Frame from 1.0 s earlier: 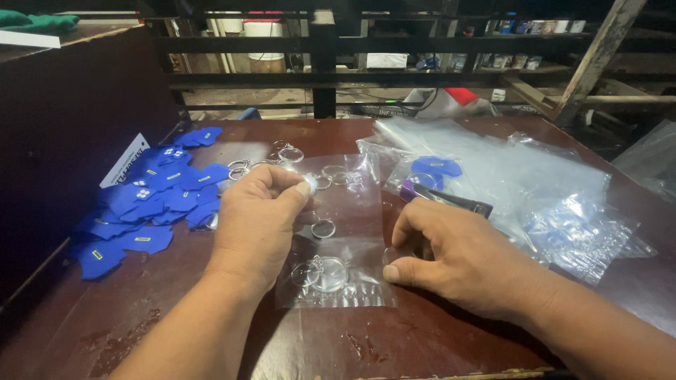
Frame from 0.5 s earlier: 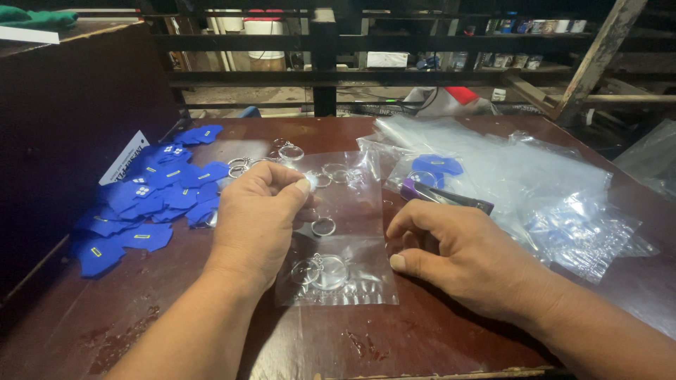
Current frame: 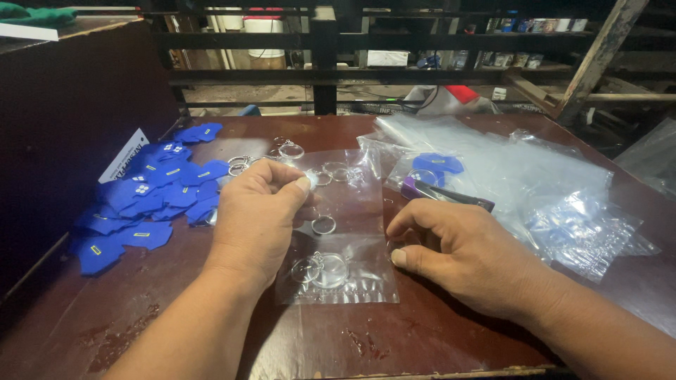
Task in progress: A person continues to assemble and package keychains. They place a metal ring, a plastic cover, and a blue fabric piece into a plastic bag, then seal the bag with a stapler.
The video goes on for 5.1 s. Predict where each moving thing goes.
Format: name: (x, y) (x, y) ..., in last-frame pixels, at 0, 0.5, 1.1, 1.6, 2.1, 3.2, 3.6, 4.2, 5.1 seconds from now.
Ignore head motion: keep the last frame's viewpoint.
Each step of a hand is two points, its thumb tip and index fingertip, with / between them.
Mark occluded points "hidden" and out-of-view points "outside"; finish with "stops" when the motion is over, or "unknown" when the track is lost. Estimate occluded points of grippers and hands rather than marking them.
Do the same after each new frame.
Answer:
clear round plastic cover: (401, 246) (404, 231) (355, 130) (365, 170) (377, 165) (379, 174) (377, 269) (378, 258) (401, 235)
left hand: (309, 181)/(305, 183) (308, 181)/(306, 185) (310, 184)/(306, 186) (317, 194)/(324, 190) (318, 190)/(318, 193) (318, 194)/(324, 196) (307, 183)/(309, 187) (293, 180)/(295, 179) (295, 180)/(297, 181)
right hand: (396, 255)/(388, 243) (400, 238)/(394, 236) (359, 127)/(358, 137) (366, 168)/(365, 173) (382, 163)/(377, 166) (377, 165)/(372, 176) (403, 154)/(384, 155) (372, 272)/(367, 244) (393, 239)/(387, 230)

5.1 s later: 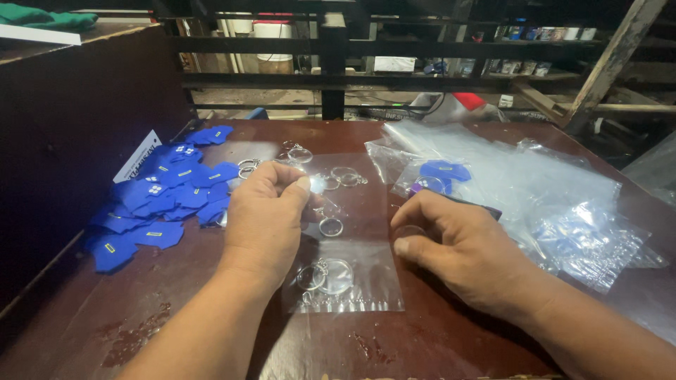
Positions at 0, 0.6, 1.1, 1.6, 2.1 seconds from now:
clear round plastic cover: (409, 241) (409, 229) (377, 138) (364, 140) (372, 163)
left hand: (305, 184)/(307, 185) (309, 198)/(311, 183) (309, 194)/(311, 180) (315, 194)/(315, 181) (313, 201)/(318, 185)
right hand: (401, 244)/(395, 236) (405, 233)/(408, 236) (380, 139)/(372, 154) (363, 136)/(366, 149) (371, 163)/(373, 172)

